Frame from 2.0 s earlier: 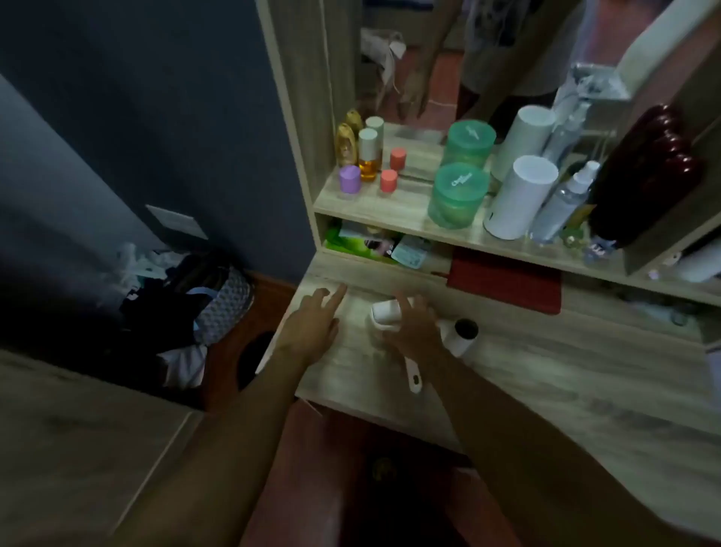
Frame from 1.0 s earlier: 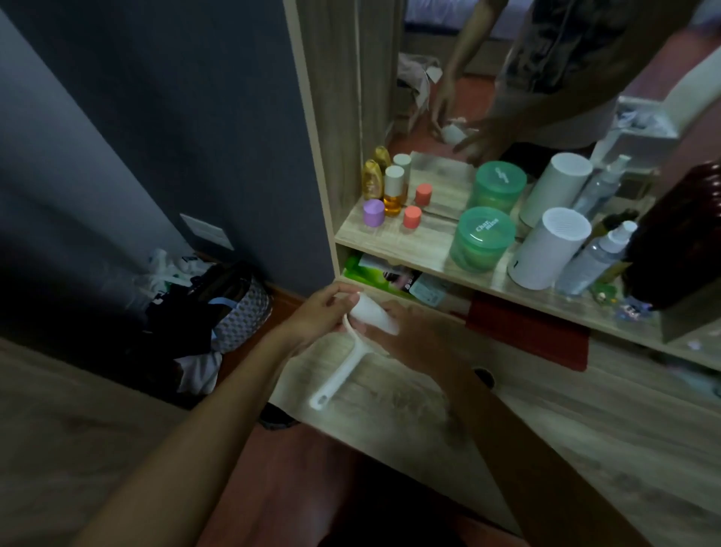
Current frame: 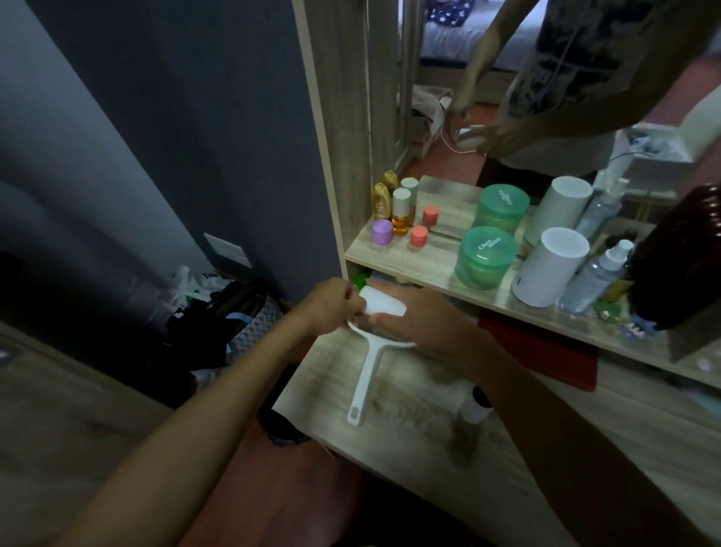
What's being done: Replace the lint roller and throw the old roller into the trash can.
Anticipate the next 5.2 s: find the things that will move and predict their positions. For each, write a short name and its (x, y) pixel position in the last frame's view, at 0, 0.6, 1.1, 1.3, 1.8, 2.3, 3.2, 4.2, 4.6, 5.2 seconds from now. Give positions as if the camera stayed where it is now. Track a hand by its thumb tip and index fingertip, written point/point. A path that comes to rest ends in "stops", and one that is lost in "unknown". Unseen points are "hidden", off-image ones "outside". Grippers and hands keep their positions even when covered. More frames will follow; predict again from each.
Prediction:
white lint roller handle: (371, 361) (370, 349) (353, 353) (363, 362) (403, 369) (398, 353) stops
used white lint roll: (383, 302) (392, 300) (434, 266) (431, 264) (426, 301) (373, 309) (388, 341) (349, 345) (352, 351) (352, 362)
left hand: (359, 304)/(354, 311) (375, 294)/(381, 283) (340, 298)/(347, 305) (339, 321)/(342, 329) (365, 339)/(355, 346) (346, 316)/(378, 320) (337, 361)/(330, 358) (346, 340)/(334, 328) (355, 349)/(342, 335) (351, 357)/(339, 345)
right hand: (371, 313)/(370, 278) (376, 298)/(378, 276) (424, 246)/(419, 242) (423, 242)/(406, 256) (428, 283)/(410, 288) (367, 305)/(396, 283) (393, 337)/(395, 330) (375, 349)/(367, 354) (376, 346)/(363, 356) (378, 366)/(370, 370)

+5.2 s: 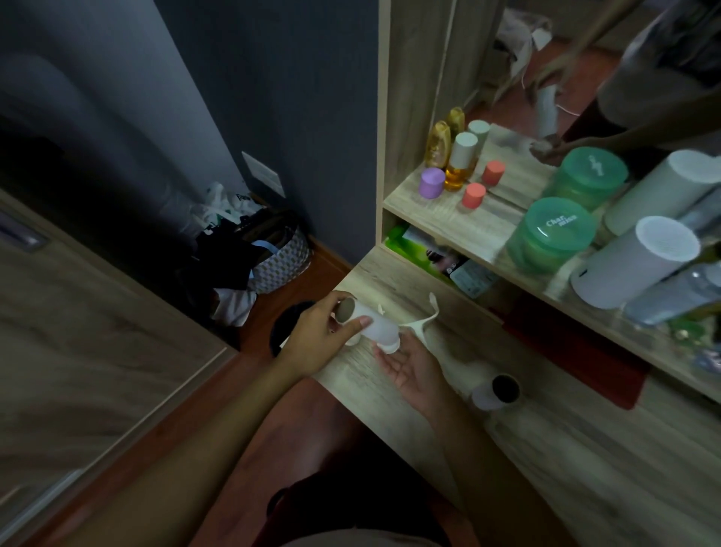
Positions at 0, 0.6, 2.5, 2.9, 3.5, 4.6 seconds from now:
used white lint roll: (368, 323) (366, 318) hidden (303, 334) (280, 319) hidden
right hand: (395, 332)/(386, 333) (383, 351)/(385, 341) (286, 351)/(303, 359) (290, 350)/(309, 348) (274, 333)/(294, 327) (445, 336)/(472, 306)

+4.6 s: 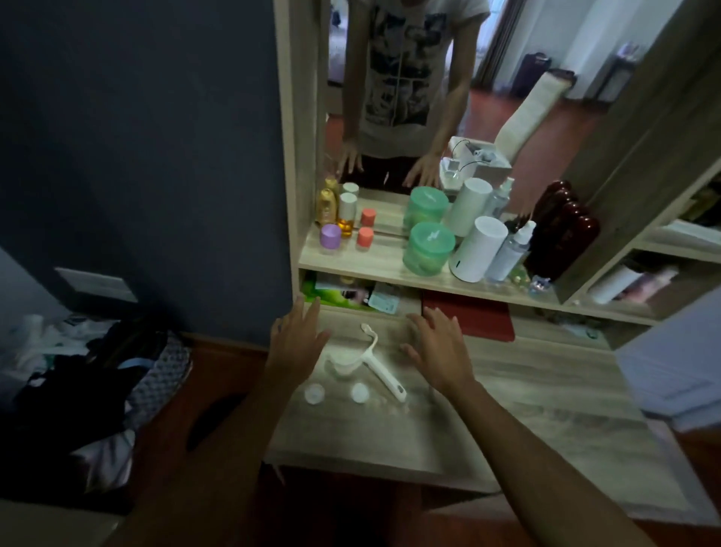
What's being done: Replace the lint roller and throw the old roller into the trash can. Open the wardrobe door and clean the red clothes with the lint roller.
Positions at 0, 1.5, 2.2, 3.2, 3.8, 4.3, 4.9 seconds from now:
fresh white lint roll: hidden (355, 322) (341, 314) (340, 316) (310, 325) (295, 336) (317, 314)
round white end cap: (314, 394) (328, 325) (309, 315) hidden hidden hidden hidden
round white end cap: (359, 392) (359, 392) (359, 392) (359, 392) (353, 364) (348, 336) (342, 298)
left hand: (329, 328)/(315, 299) (327, 316)/(321, 304) (302, 304)/(312, 299) (289, 292)/(313, 294) (296, 303)/(288, 311) (277, 317)/(277, 330) (290, 302)/(300, 314)
right hand: (406, 345)/(412, 315) (358, 316)/(365, 306) (347, 309)/(354, 301) (348, 308)/(350, 303) (356, 392)/(352, 376) (347, 343)/(345, 336) (349, 301)/(344, 281)

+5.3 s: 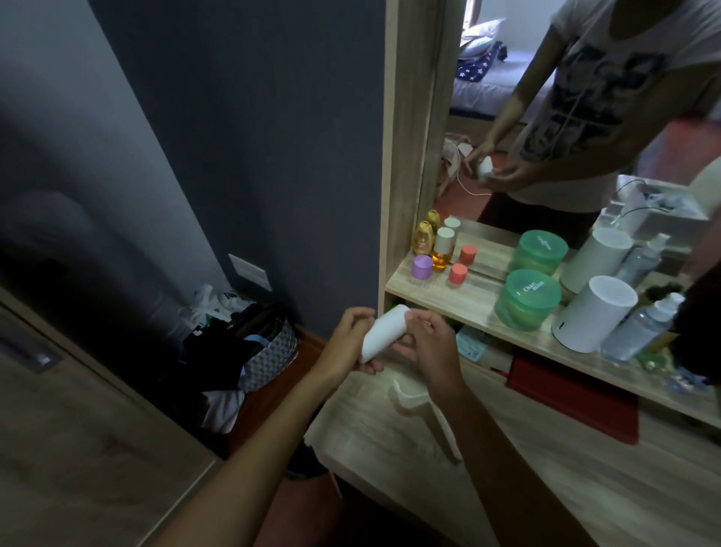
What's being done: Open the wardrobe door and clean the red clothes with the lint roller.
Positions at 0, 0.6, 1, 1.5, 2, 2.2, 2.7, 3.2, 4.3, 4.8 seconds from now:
white lint roller handle: (435, 411) (421, 389) (428, 345) (388, 355) (397, 368) (413, 378) (421, 387) (425, 373) (456, 356) (484, 354)
fresh white lint roll: (384, 333) (371, 338) (361, 332) (386, 324) (394, 325) (399, 327) (400, 320) (405, 316) (419, 315) (433, 318)
round white end cap: hidden (362, 366) (355, 360) (381, 352) (387, 357) (392, 360) (393, 355) (398, 353) hidden hidden
left hand: (370, 318)/(377, 314) (369, 311)/(378, 314) (352, 309)/(361, 310) (378, 298)/(395, 311) (387, 297)/(405, 307) (394, 302)/(409, 309) (391, 295)/(404, 291) (396, 294)/(407, 285) (432, 296)/(432, 272) (445, 298)/(446, 266)
right hand: (408, 316)/(405, 315) (424, 370)/(434, 364) (415, 360)/(431, 335) (404, 326)/(430, 283) (420, 327)/(441, 277) (428, 328)/(449, 279) (429, 316)/(451, 265) (437, 310)/(453, 266) (448, 268)/(440, 294) (463, 257)/(441, 273)

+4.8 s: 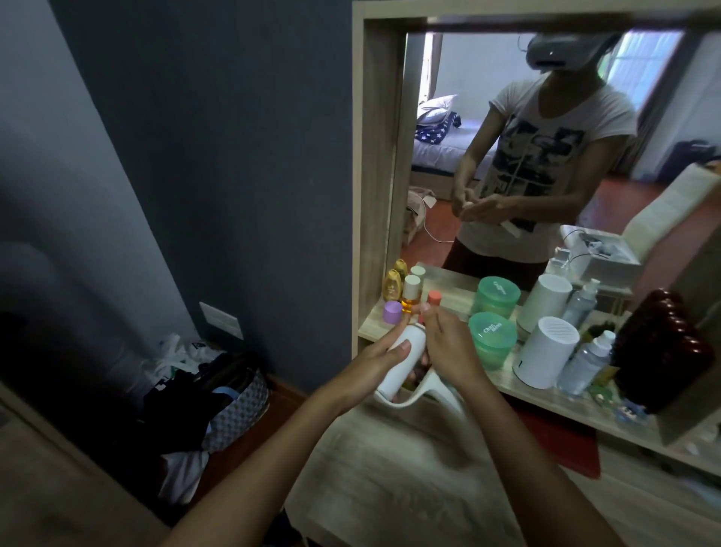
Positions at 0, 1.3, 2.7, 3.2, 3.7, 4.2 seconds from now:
white lint roller handle: (433, 386) (132, 283) outside outside outside outside
fresh white lint roll: (402, 360) (91, 252) outside outside outside outside
round white end cap: hidden (46, 279) outside outside outside outside
wooden sliding wardrobe door: (62, 491) (62, 491) outside hidden hidden hidden
left hand: (412, 340)/(412, 311) outside outside outside unknown
right hand: (426, 303)/(408, 318) (121, 306)/(145, 321) outside outside outside outside

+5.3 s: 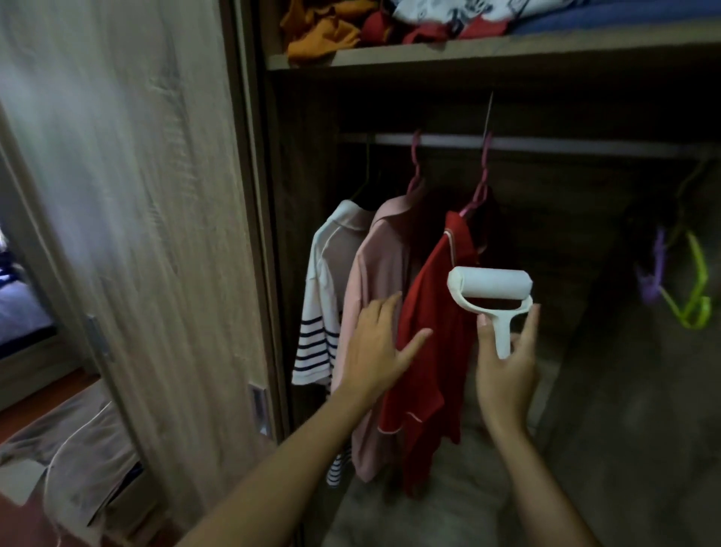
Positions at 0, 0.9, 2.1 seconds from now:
white lint roller handle: (501, 324) (459, 256) (369, 378)
fresh white lint roll: (490, 283) (446, 216) (358, 349)
round white end cap: (455, 282) (410, 221) (332, 355)
red polo shirt on hanger: (437, 344) (395, 335) (398, 315)
left hand: (425, 328)/(399, 296) (272, 299)/(258, 294) (279, 271)/(259, 275)
right hand: (489, 318)/(542, 303) (453, 254)/(490, 227) (366, 377)/(388, 357)

